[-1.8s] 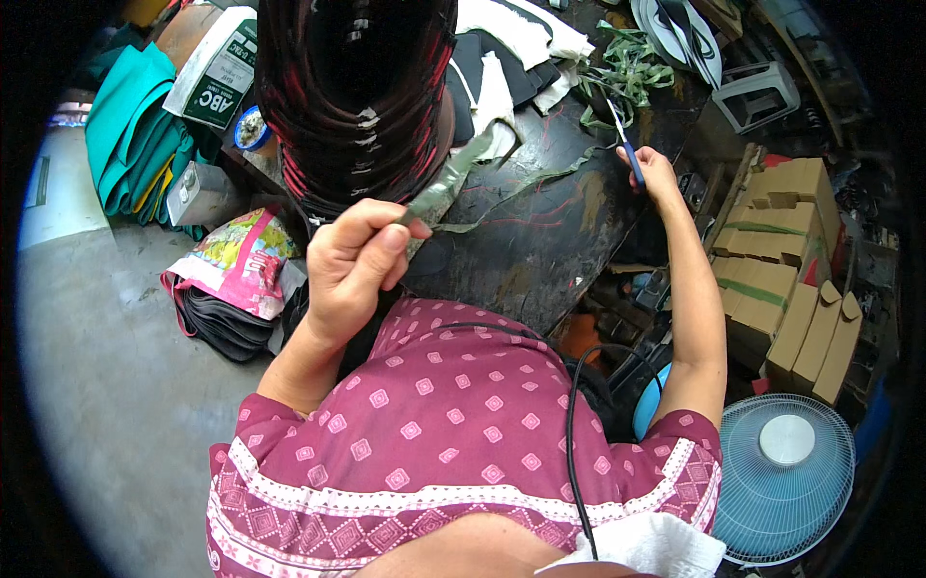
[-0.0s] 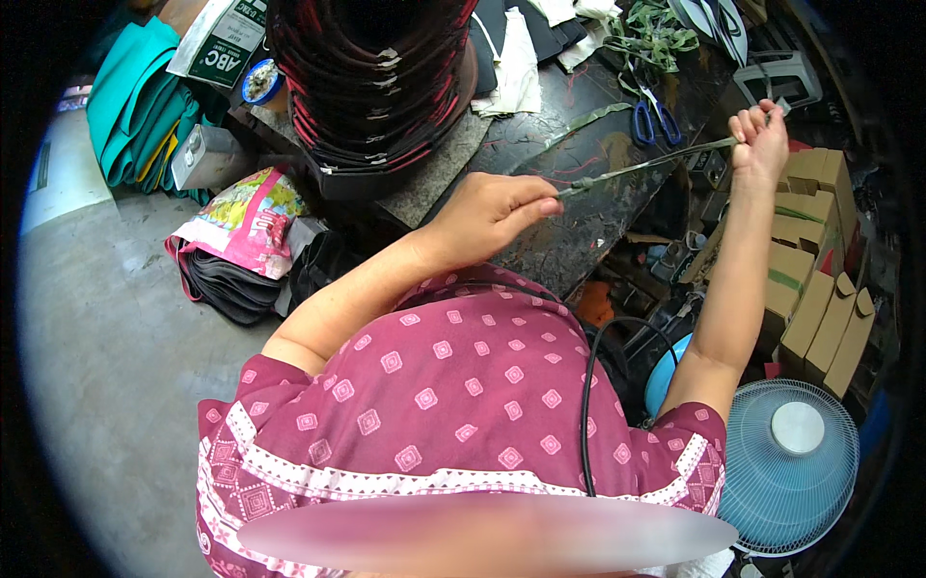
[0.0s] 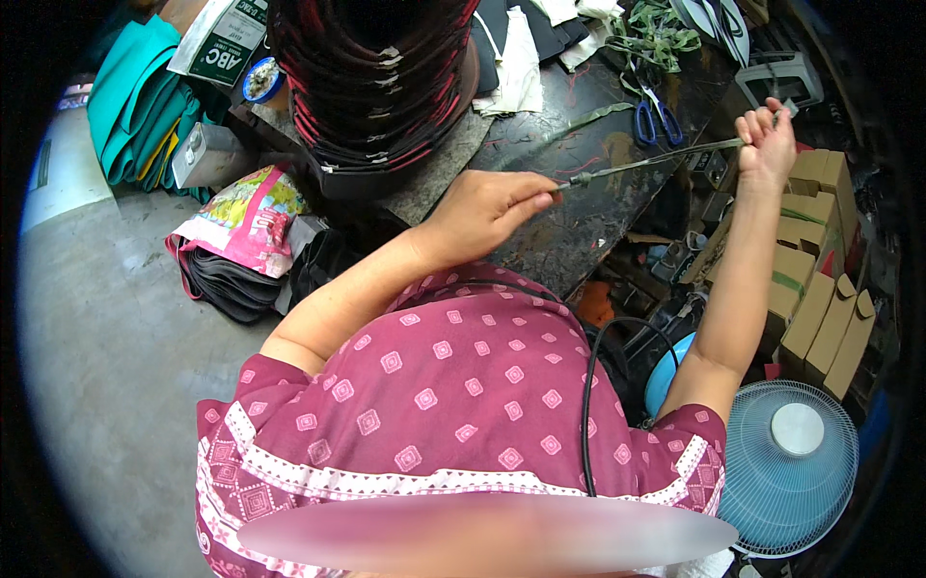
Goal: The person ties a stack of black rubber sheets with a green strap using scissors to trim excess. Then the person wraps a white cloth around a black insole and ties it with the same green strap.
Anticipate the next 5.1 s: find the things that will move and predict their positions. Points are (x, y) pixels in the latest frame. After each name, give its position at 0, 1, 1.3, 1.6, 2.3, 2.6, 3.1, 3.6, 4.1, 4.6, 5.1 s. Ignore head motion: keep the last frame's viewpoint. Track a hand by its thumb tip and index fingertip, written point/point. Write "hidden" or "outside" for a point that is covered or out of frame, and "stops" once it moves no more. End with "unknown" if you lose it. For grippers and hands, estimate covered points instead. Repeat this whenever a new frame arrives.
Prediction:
stack of black rubber sheets: (373, 87) (373, 87) (373, 87) (373, 87) (413, 20) (452, 2) (551, 67) (592, 135) (611, 175) (605, 198) (607, 188)
green strap: (647, 163) (554, 130) (533, 128) (500, 135) (487, 154) (515, 158) hidden hidden hidden hidden hidden
left hand: (546, 203)/(549, 199) (514, 88)/(534, 92) (464, 77)/(487, 80) (477, 109)/(491, 101) (298, 97)/(330, 101) (312, 76)/(342, 74) (344, 78)/(394, 69) (398, 61)/(431, 60) (460, 89)/(488, 100) (521, 98)/(541, 119) (534, 103)/(555, 116)
right hand: (789, 108)/(767, 99) (589, 156)/(590, 169) (589, 165)/(588, 159) (511, 166)/(499, 132) outside outside (628, 19)/outside (660, 106)/(659, 73) (626, 53)/(627, 24) (615, 46)/(618, 20) (615, 45)/(618, 20)

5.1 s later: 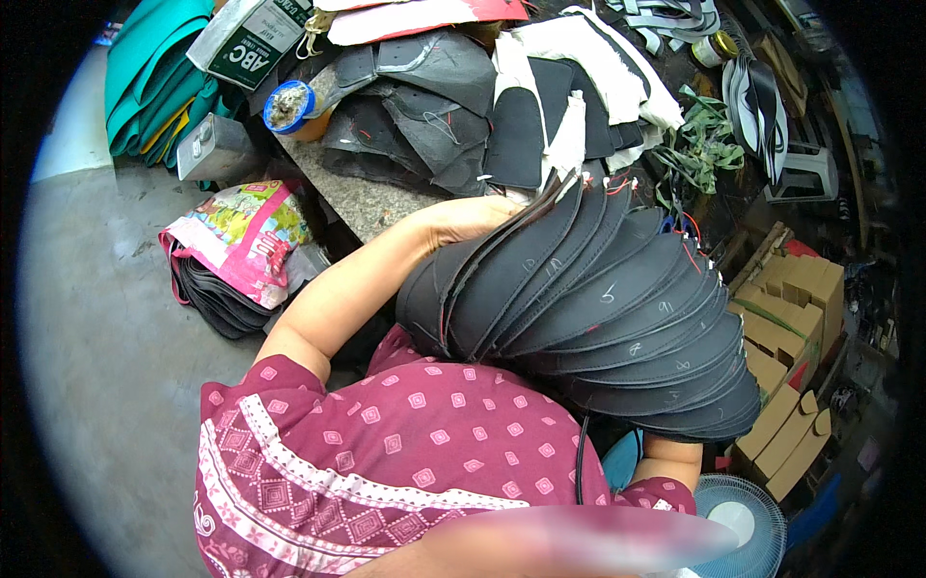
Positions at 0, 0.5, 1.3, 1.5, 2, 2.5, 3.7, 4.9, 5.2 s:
stack of black rubber sheets: (586, 303) (589, 285) (612, 257) (618, 225) (619, 217) (627, 236) (617, 267) (640, 283) (596, 217)
green strap: hidden hidden hidden (479, 231) (513, 205) (519, 207) (497, 253) (589, 226) (570, 143)
left hand: (539, 221)/(553, 231) (434, 210)/(446, 203) (503, 324)/(488, 309) (557, 315)/(596, 313) (605, 273)/(643, 266) (610, 275)/(631, 263) (560, 341)/(625, 317) (575, 207)/(580, 211) (528, 97)/(543, 114)
right hand: (620, 174)/(628, 146) (682, 314)/(692, 279) (634, 232)/(646, 208) (629, 235)/(639, 211) (627, 254)/(638, 229) (620, 320)/(625, 303) (578, 357)/(586, 355) (784, 446)/(797, 414) (726, 320)/(729, 311)

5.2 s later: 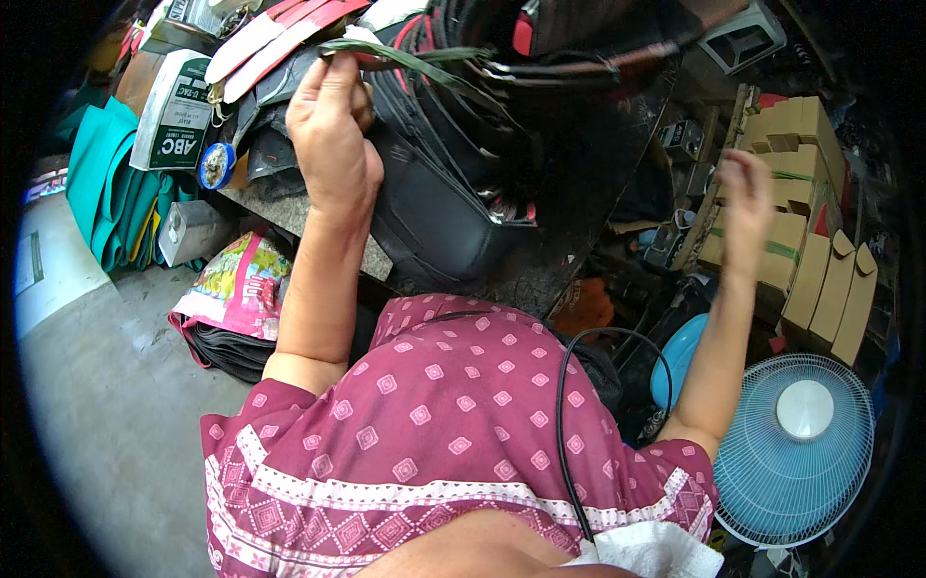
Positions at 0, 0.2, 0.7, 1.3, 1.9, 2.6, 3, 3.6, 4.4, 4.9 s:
stack of black rubber sheets: (485, 108) (455, 106) (461, 89) (473, 100) (478, 105) (504, 114) (516, 146) (516, 140) (526, 140) (532, 147)
green strap: (405, 62) (390, 61) (402, 68) (429, 64) (444, 75) (480, 96) (509, 85) (490, 69) (428, 188) (443, 197)
blue-handled scissors: hidden (552, 129) (580, 150) (631, 195) (577, 203) (590, 200) (634, 233) (618, 230) (675, 146) (626, 91)
left hand: (342, 54)/(365, 57) (324, 58)/(340, 62) (364, 67)/(380, 61) (379, 59)/(394, 60) (398, 70)/(417, 65) (451, 89)/(460, 86) (492, 69)/(494, 69) (476, 70)/(484, 72) (533, 225)/(538, 214) (549, 244)/(546, 237)
right hand: (735, 171)/(734, 161) (594, 155)/(598, 151) (575, 175)/(602, 165) (620, 214)/(630, 214) (581, 239)/(620, 221) (589, 206)/(608, 199) (634, 262)/(658, 241) (625, 263)/(649, 245) (684, 181)/(711, 161) (630, 89)/(662, 130)

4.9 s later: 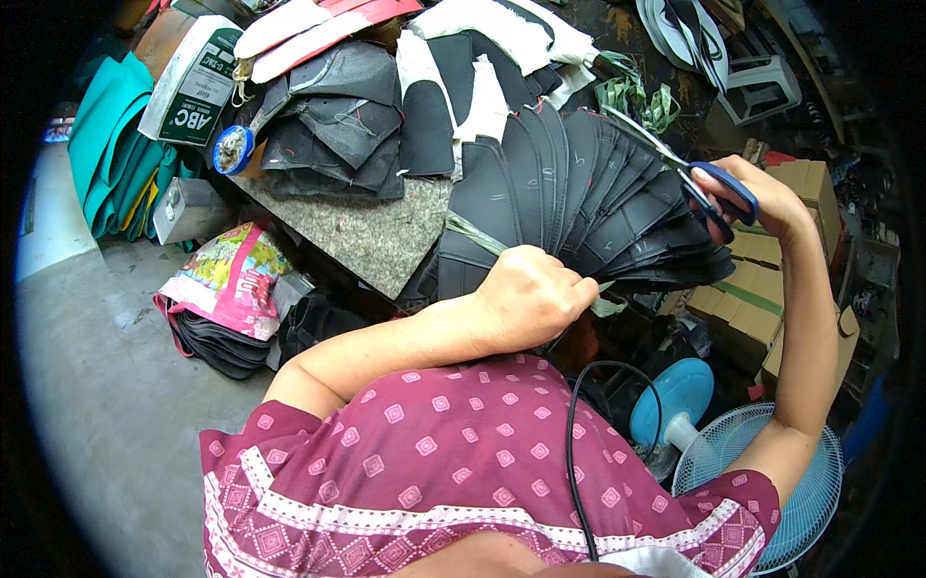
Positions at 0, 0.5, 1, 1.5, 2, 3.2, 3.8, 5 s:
stack of black rubber sheets: (579, 202) (579, 205) (575, 207) (570, 208) (568, 211) (567, 217) stops
green strap: (477, 236) (484, 240) (488, 241) (491, 242) (495, 241) (507, 255) (512, 258) (516, 251)
blue-handled scissors: (686, 171) (666, 161) (665, 138) (661, 163) (617, 164) (658, 138) (652, 99) (645, 71)
left hand: (576, 303)/(577, 297) (581, 309)/(576, 306) (581, 312)/(577, 307) (581, 315)/(571, 311) (583, 310)/(575, 310) (591, 322)/(577, 323) stops
right hand: (688, 168)/(701, 207) (664, 149)/(682, 199) (688, 175)/(709, 156) (656, 178)/(691, 200) (609, 159)/(639, 203) (647, 153)/(692, 176) (660, 135)/(694, 105) (677, 92)/(678, 59)

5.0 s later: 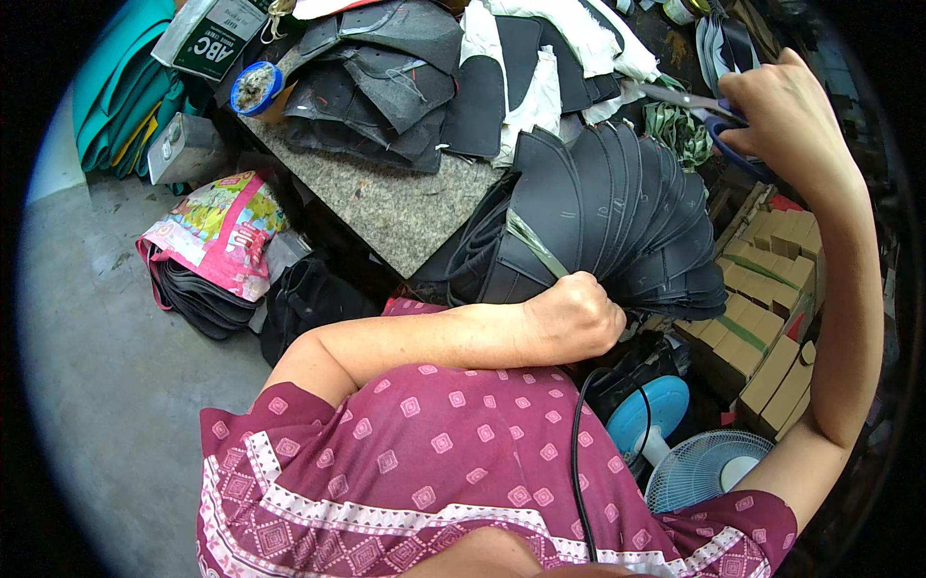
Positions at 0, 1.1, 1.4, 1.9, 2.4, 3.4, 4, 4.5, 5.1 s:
stack of black rubber sheets: (596, 224) (626, 230) (629, 226) (624, 225) (624, 226) (524, 231) (506, 278) (512, 269) (513, 254)
green strap: (537, 244) (521, 237) (522, 231) (521, 232) (521, 234) (410, 258) (389, 285) (381, 292) (381, 282)
blue-handled scissors: (706, 107) (711, 212) (719, 204) (720, 190) (717, 192) (642, 230) (654, 330) (653, 321) (684, 187)
left hand: (600, 329)/(589, 325) (592, 316)/(588, 316) (591, 308)/(587, 309) (591, 312)/(587, 312) (594, 314)/(589, 314) (511, 332)/(530, 334) (476, 358)/(478, 356) (464, 361)/(465, 361) (461, 361)/(468, 358)
right hand: (729, 134)/(740, 107) (699, 220)/(727, 224) (706, 216)/(737, 213) (710, 209)/(739, 198) (713, 207)/(737, 199) (627, 231)/(627, 228) (650, 327)/(645, 333) (650, 312)/(641, 323) (659, 177)/(695, 193)

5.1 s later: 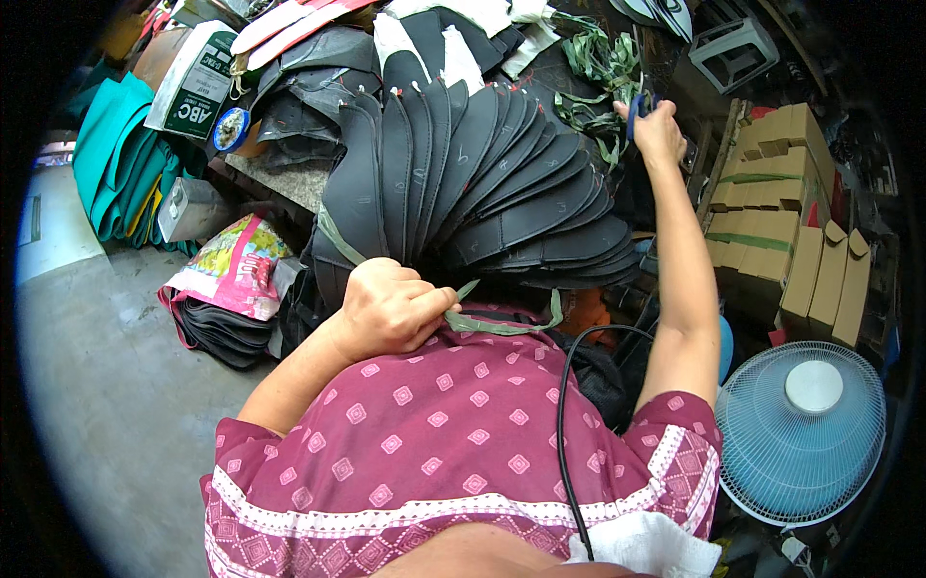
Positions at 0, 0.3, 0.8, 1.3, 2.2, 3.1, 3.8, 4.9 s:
stack of black rubber sheets: (463, 188) (460, 192) (465, 186) (460, 194) (457, 144) (447, 156) (423, 136) (404, 144)
green strap: (343, 243) (343, 243) (344, 241) (343, 241) (349, 118) (435, 128) (517, 165) (364, 177)
blue-handled scissors: (638, 101) (630, 120) (723, 199) (657, 97) (629, 226) (526, 242) (504, 272) hidden
tangled bunch of green straps: (600, 72) (602, 94) (689, 177) (578, 65) (564, 53) stops
left hand: (443, 313)/(446, 305) (453, 313)/(444, 305) (454, 310)/(446, 302) (450, 309)/(444, 303) (295, 92)/(316, 99) (417, 101)/(419, 104) (478, 189)/(481, 151) (518, 220)/(533, 209)
right hand: (616, 106)/(660, 111) (628, 133)/(650, 120) (703, 212)/(715, 213) (649, 104)/(678, 114) (619, 231)/(636, 237) (552, 255)/(545, 237) (486, 191)/(487, 184) (429, 199)/(428, 177)

